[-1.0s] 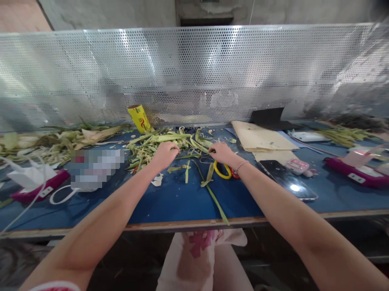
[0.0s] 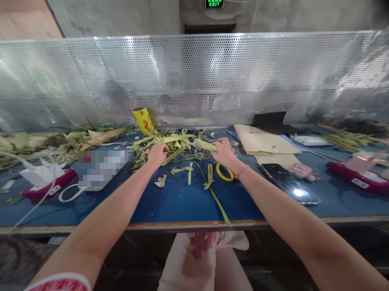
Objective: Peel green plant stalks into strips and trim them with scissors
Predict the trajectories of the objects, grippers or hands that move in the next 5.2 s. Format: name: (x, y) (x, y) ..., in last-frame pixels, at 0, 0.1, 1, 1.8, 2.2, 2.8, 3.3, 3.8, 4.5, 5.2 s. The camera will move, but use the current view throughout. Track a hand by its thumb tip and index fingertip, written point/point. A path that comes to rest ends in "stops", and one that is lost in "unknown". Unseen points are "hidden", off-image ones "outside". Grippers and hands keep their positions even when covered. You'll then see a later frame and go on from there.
pale green husk leaf: (204, 145) (204, 145) (203, 145) (194, 158) (194, 159) (196, 124) (187, 144) (197, 144) (201, 151) (185, 141)
left hand: (166, 153)/(168, 152) (165, 153)/(169, 153) (171, 149)/(177, 148) (191, 160)/(198, 148) (192, 162)/(195, 152) (160, 134)/(162, 134) (172, 146)/(165, 138) (183, 155)/(182, 157) (198, 164)/(198, 147) (170, 143)/(175, 139)
right hand: (212, 151)/(211, 147) (212, 150)/(210, 146) (215, 149)/(210, 147) (196, 155)/(192, 155) (196, 153)/(195, 156) (229, 135)/(229, 134) (208, 147)/(203, 145) (217, 147)/(211, 147) (211, 143)/(206, 142) (220, 139)/(217, 138)

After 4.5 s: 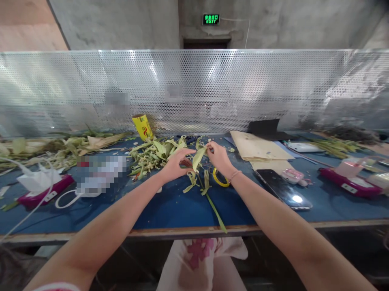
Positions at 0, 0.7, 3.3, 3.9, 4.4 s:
pale green husk leaf: (198, 157) (184, 147) (197, 146) (186, 155) (184, 165)
left hand: (195, 170)/(196, 153) (168, 150)/(173, 146) (168, 147)/(166, 142) (167, 138)/(180, 147) (189, 159)/(189, 158)
right hand: (208, 149)/(204, 149) (217, 145)/(214, 144) (205, 147)/(205, 146) (198, 152)/(195, 153) (194, 153)/(193, 156)

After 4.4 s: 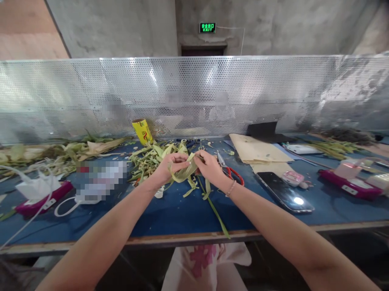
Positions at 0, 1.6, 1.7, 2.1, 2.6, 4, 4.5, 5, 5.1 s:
pale green husk leaf: (185, 170) (177, 154) (174, 153) (157, 146) (175, 157) (190, 168) stops
right hand: (195, 157)/(194, 160) (197, 155)/(200, 160) (202, 151)/(205, 155) (233, 139)/(236, 144) (220, 151)/(223, 148) (195, 156)/(194, 161) (193, 160)/(194, 163) (193, 164)/(192, 167) (193, 164)/(192, 167)

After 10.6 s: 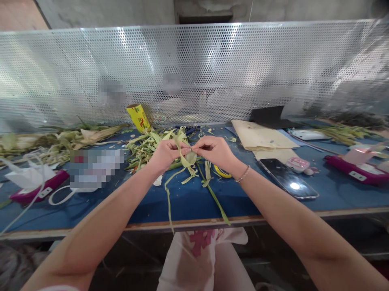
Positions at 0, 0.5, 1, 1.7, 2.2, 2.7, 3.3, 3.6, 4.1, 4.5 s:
pale green husk leaf: (190, 158) (190, 157) (190, 156) (190, 157) (191, 156) (193, 158) (196, 157) (195, 154) (195, 153) (181, 141)
left hand: (192, 151)/(190, 150) (191, 149)/(189, 149) (193, 151)/(188, 149) (193, 152)/(188, 150) (192, 153)/(187, 152) (192, 153)/(190, 152) (194, 154)/(192, 154) (195, 155)/(192, 156) (195, 156)/(191, 156) (183, 144)/(182, 145)
right hand: (194, 150)/(192, 151) (195, 148)/(194, 151) (195, 149)/(193, 150) (195, 149)/(192, 150) (195, 148)/(191, 149) (197, 150)/(192, 154) (197, 151)/(196, 157) (197, 151)/(196, 154) (198, 152)/(195, 158) (220, 151)/(229, 155)

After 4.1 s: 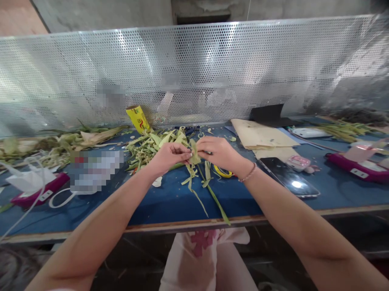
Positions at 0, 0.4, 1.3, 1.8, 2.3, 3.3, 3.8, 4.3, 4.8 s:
pale green husk leaf: (194, 154) (180, 142) (170, 142) (169, 140) (168, 140) (170, 139) (169, 136) (171, 137) (173, 139)
scissors with yellow and red handles: (224, 168) (224, 168) (226, 162) (228, 163) (232, 157) (196, 159) stops
left hand: (194, 156)/(190, 157) (182, 145)/(181, 145) (174, 141)/(171, 140) (172, 140)/(169, 140) (170, 139)/(165, 139) (167, 138)/(164, 139) (165, 138)/(163, 139) (169, 139)/(167, 140) (171, 140)/(168, 141)
right hand: (197, 152)/(194, 158) (219, 151)/(229, 155) (217, 156)/(223, 158) (225, 160)/(226, 157) (226, 158)/(227, 149) (190, 161)/(194, 153) stops

